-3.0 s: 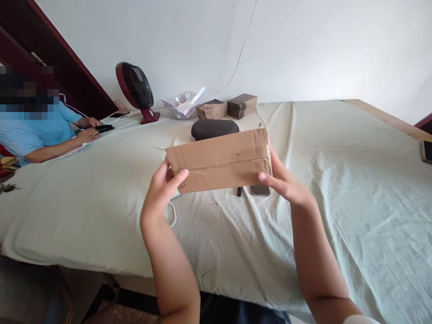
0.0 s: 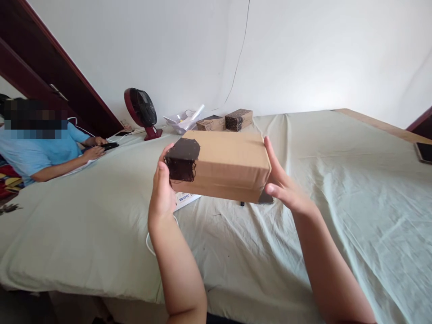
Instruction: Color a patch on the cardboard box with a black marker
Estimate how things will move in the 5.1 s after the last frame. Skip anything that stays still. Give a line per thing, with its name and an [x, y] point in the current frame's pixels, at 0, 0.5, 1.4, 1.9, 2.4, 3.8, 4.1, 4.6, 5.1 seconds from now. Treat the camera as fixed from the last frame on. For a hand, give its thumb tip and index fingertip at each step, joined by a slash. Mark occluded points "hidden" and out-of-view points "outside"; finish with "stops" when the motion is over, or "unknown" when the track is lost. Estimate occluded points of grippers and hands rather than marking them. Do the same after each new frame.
cardboard box with black patch: [217, 166] [218, 168] [204, 150] [219, 173] [229, 176] [236, 171] [234, 171] [227, 175] [228, 176]
left hand: [163, 159]/[176, 144] [177, 173]/[174, 151] [179, 164]/[160, 140] unknown
right hand: [262, 185]/[262, 136] [261, 177]/[269, 134] [222, 203]/[248, 160] [221, 194]/[235, 156] [228, 184]/[240, 162] [222, 184]/[255, 165] [237, 183]/[260, 158] [239, 210]/[258, 139] [241, 213]/[254, 145]

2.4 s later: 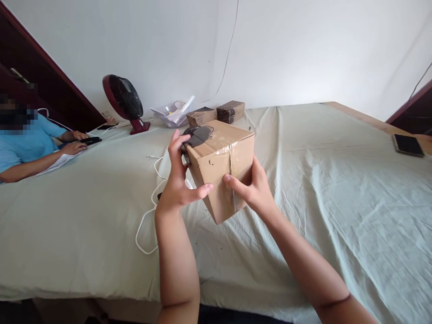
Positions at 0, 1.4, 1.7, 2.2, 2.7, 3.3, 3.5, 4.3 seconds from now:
cardboard box with black patch: [221, 169] [228, 164] [226, 165] [218, 169] [220, 170] [213, 180] [202, 180] [199, 178]
left hand: [213, 190]/[189, 137] [216, 166]/[217, 159] [203, 157]/[194, 145] [208, 202]/[187, 142] [189, 181]/[192, 147] [195, 188]/[188, 147] [195, 178]/[184, 151] [189, 171]/[175, 151]
right hand: [220, 178]/[232, 155] [214, 179]/[248, 158] [229, 177]/[253, 151] [231, 205]/[251, 130] [233, 207]/[246, 136] [231, 195]/[236, 140] [249, 158]/[245, 141] [253, 155]/[252, 156]

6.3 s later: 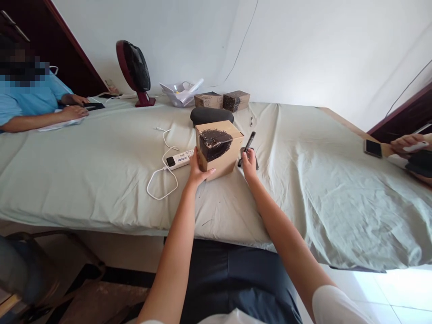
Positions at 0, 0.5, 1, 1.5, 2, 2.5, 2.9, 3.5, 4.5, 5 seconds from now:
black marker: hidden [243, 167] [235, 166] [235, 157] [244, 146] [253, 138] [260, 138] [246, 155] [262, 135] [241, 168]

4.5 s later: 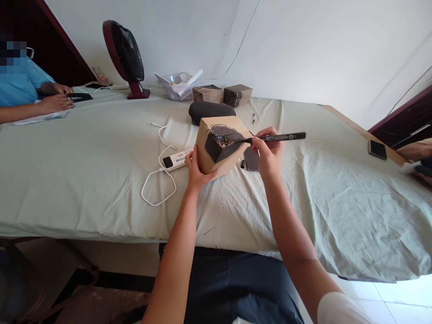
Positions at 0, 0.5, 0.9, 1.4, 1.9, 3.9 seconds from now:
black marker: [277, 138] [245, 169] [251, 171] [242, 185] [242, 188] [248, 160]
black marker cap: [242, 164] [243, 164] [243, 164] [229, 178] [221, 172] hidden
dark smartphone: [251, 159] [251, 159] [251, 159] [251, 159] [251, 159] [265, 146]
left hand: [218, 171]/[195, 145] [216, 164]/[199, 146] [214, 164]/[208, 149] [230, 171]/[227, 175] [223, 163]/[221, 173] [219, 166]/[207, 146]
right hand: [251, 135]/[256, 140] [242, 167]/[243, 164] [247, 168]/[248, 165] [229, 183]/[230, 182] [228, 187]/[225, 179] [260, 155]/[258, 154]

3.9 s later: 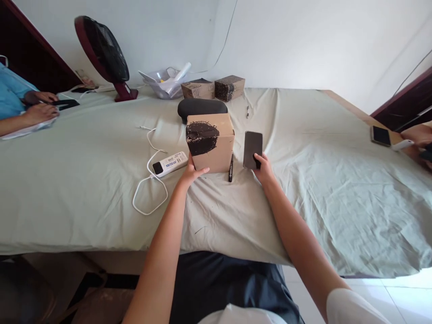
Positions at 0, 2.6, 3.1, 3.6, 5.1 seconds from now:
cardboard box with black patch: [211, 142] hidden hidden [195, 149] [209, 140]
dark smartphone: [252, 149] [198, 161] [206, 152] [249, 151] [258, 156]
right hand: [252, 155]/[251, 153] [206, 150]/[188, 157] [217, 137]/[193, 149] [251, 147]/[250, 150] [253, 132]/[242, 127]

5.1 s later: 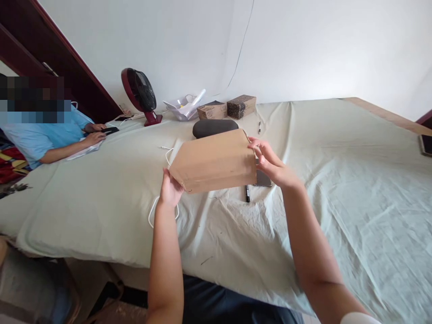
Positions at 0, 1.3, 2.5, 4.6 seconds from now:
cardboard box with black patch: [215, 162] [242, 165] [217, 161] [208, 164]
left hand: [167, 166]/[184, 167] [197, 192]/[190, 139] [156, 148]/[175, 139] [201, 182]/[182, 132]
right hand: [256, 156]/[247, 148] [259, 182]/[267, 118] [258, 165]/[263, 118] [245, 150]/[236, 156]

